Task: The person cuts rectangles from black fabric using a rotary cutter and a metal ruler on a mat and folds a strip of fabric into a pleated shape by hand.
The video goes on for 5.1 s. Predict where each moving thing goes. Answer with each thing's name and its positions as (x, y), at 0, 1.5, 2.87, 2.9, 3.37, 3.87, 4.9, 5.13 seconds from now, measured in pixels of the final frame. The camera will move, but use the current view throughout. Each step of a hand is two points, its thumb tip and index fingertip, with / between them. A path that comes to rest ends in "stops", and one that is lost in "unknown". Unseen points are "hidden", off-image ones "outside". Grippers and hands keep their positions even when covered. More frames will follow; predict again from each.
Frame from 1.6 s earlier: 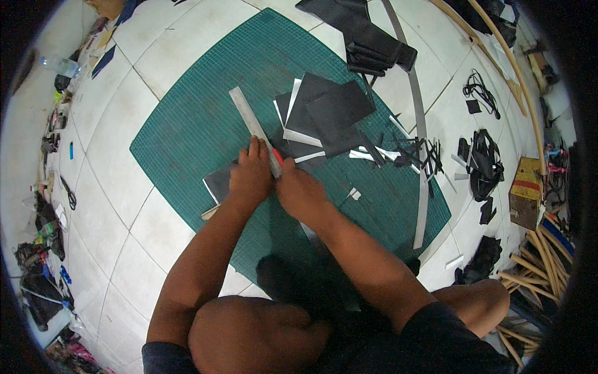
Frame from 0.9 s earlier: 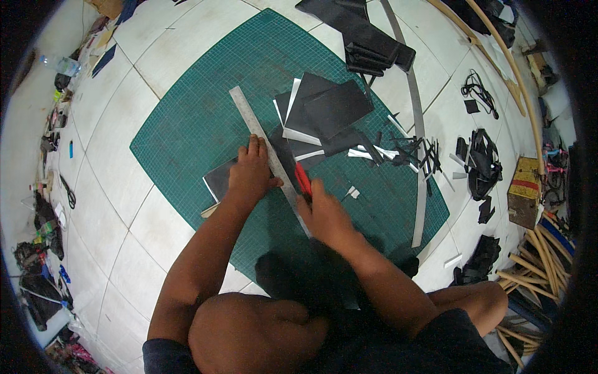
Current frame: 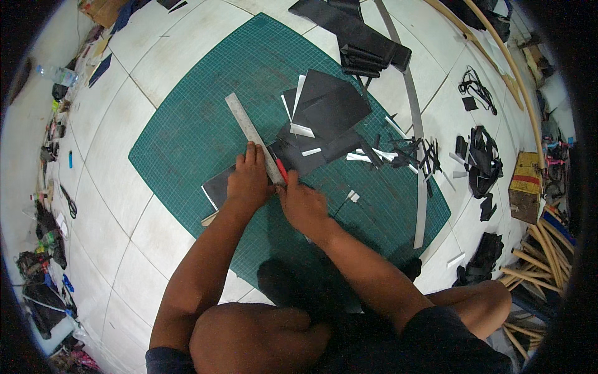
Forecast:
red utility knife: (282, 170) (298, 188) (295, 185) (291, 179) (278, 166) (305, 210) (279, 167) (276, 165)
right hand: (282, 188)/(292, 180) (299, 209)/(308, 199) (297, 206)/(307, 196) (294, 202)/(303, 192) (280, 184)/(288, 175) (310, 229)/(316, 219) (281, 184)/(288, 178) (279, 185)/(287, 178)

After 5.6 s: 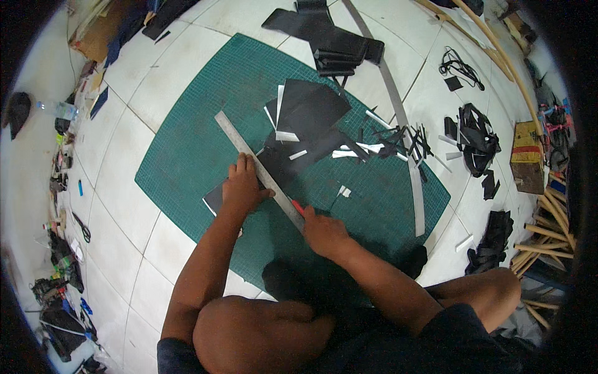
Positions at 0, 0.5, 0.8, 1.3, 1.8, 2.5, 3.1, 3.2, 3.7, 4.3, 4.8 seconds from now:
red utility knife: (300, 209) (367, 196) (376, 197) stops
black rectangular template piece: (320, 112) (320, 112) (320, 112) (322, 109) (407, 167) (416, 169) stops
bunch of cut black fabric rectangles: (294, 115) (294, 115) (296, 113) (299, 115) (300, 117) (303, 123) (305, 127) stops
bunch of black and white offcut strips: (352, 151) (352, 151) (352, 151) (352, 151) (352, 151) (352, 151) (374, 146) (383, 139) (387, 144) stops
left hand: (269, 195)/(248, 157) (282, 136)/(255, 124) (303, 125)/(268, 108) (294, 132)/(276, 109) (294, 125)/(271, 109) (298, 127)/(273, 109) (300, 142)/(273, 124) (300, 144)/(273, 125) (296, 151)/(269, 134) (298, 150)/(272, 132) (298, 145)/(284, 140)
right hand: (309, 226)/(312, 216) (361, 206)/(369, 199) (369, 201)/(380, 191) (325, 115)/(337, 126) (423, 167)/(421, 167) (307, 150)/(319, 129) (384, 152)/(384, 141) (388, 144)/(391, 133) (323, 162)/(328, 148) (319, 168)/(326, 153) (320, 167)/(327, 152)

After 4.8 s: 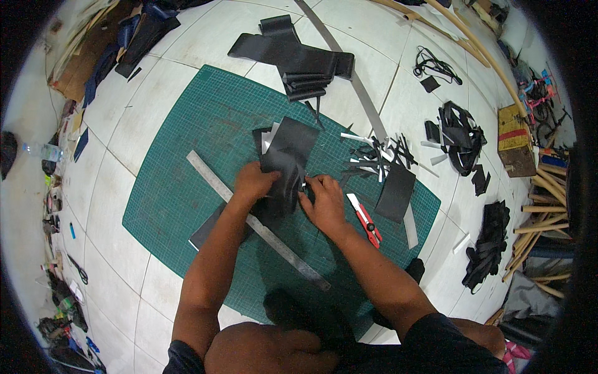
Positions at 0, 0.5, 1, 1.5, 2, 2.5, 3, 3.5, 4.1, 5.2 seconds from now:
bunch of cut black fabric rectangles: (285, 159) (285, 159) (285, 172) (287, 176) (305, 174) (313, 178) (261, 142) (254, 146) (273, 154) (266, 154)
left hand: (277, 175)/(264, 171) (278, 175)/(272, 164) (280, 175)/(272, 168) (282, 174)/(275, 156) (294, 176)/(299, 164) (289, 176)/(290, 163) (250, 143)/(245, 135) (243, 151)/(242, 146) (252, 158)/(247, 149) (262, 158)/(258, 142)
right hand: (303, 196)/(308, 179) (308, 142)/(315, 122) (298, 148)/(298, 134) (302, 155)/(308, 123) (322, 175)/(325, 148) (321, 172)/(335, 148) (302, 239)/(293, 215) (299, 223)/(295, 216) (299, 164)/(298, 149) (279, 147)/(278, 145)

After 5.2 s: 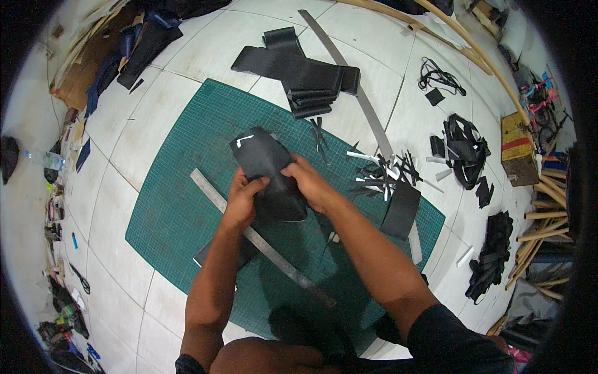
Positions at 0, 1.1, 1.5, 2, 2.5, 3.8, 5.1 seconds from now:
bunch of cut black fabric rectangles: (270, 174) (273, 167) (270, 168) (282, 184) (275, 181) (266, 174) (281, 182)
left hand: (266, 179)/(263, 162) (274, 188)/(262, 170) (269, 187)/(259, 174) (278, 188)/(265, 177) (275, 182)/(264, 172) (253, 172)/(252, 165) (265, 186)/(259, 182)
right hand: (283, 168)/(282, 164) (288, 186)/(291, 169) (285, 193)/(294, 177) (291, 185)/(299, 170) (283, 185)/(289, 171) (279, 192)/(283, 183) (296, 188)/(301, 176)

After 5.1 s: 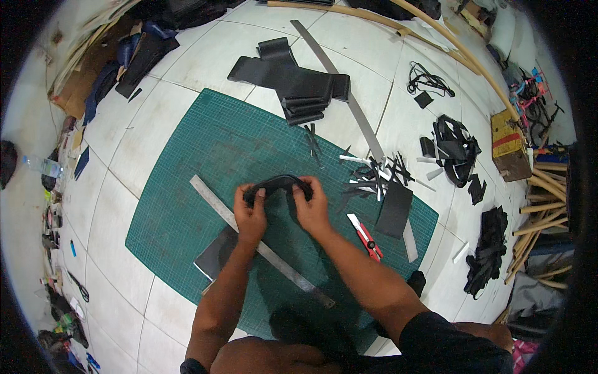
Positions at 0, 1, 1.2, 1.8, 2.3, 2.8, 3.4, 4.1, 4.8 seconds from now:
short steel ruler: (257, 245) (257, 245) (257, 245) (257, 245) (257, 245) (257, 245) (257, 245) (255, 177) (280, 166)
bunch of cut black fabric rectangles: (278, 185) (281, 180) (275, 183) (270, 187) (137, 268) (157, 302) (156, 302) (153, 309) (153, 309)
layered black fabric with white edge: (218, 254) (218, 254) (218, 254) (218, 254) (218, 254) (218, 254) (218, 254) (239, 250) (232, 256)
left hand: (262, 189)/(257, 186) (264, 189)/(259, 186) (258, 186)/(253, 184) (248, 189)/(241, 184) (138, 285)/(137, 281) (159, 313)/(159, 309) (151, 319)/(154, 322) (236, 235)/(245, 217) (235, 239)/(243, 227)
right hand: (292, 191)/(297, 180) (301, 178)/(305, 160) (295, 183)/(300, 172) (292, 187)/(296, 174) (282, 246)/(278, 227) (294, 245)/(290, 230) (289, 259)/(288, 240) (299, 213)/(303, 197) (388, 196)/(401, 181)

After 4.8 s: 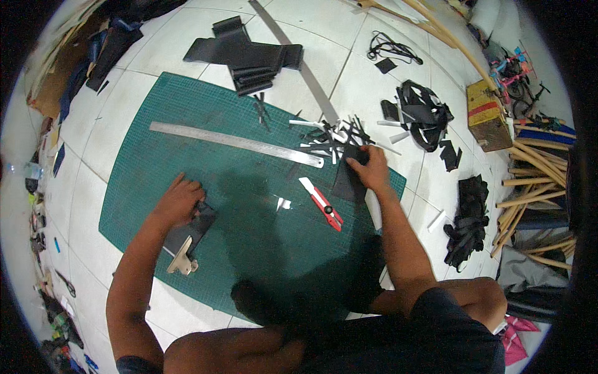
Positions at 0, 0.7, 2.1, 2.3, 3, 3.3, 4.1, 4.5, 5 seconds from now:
black rectangular template piece: (351, 175) (365, 167) (194, 218) (192, 220) (191, 222) (188, 219) (196, 216) stops
layered black fabric with white edge: (192, 229) (195, 228) (215, 214) stops
large metal bulldog clip: (182, 259) (182, 258) (198, 176) (198, 176) (198, 176) (198, 176) (185, 182) (181, 152) (212, 155)
left hand: (194, 212)/(200, 200) (192, 211)/(204, 202) (183, 243)/(181, 243) (188, 241)/(181, 243) (187, 241)/(180, 242) (214, 227)/(196, 213) (214, 229)/(198, 213) (212, 230)/(197, 215) (211, 224)/(192, 204)
right hand: (348, 162)/(362, 147) (371, 157)/(382, 142) (206, 203)/(207, 184) (206, 206)/(206, 188) (207, 205)/(206, 188) (206, 205)/(204, 187) (187, 190)/(186, 180) (172, 146)/(178, 132) (269, 151)/(277, 132)

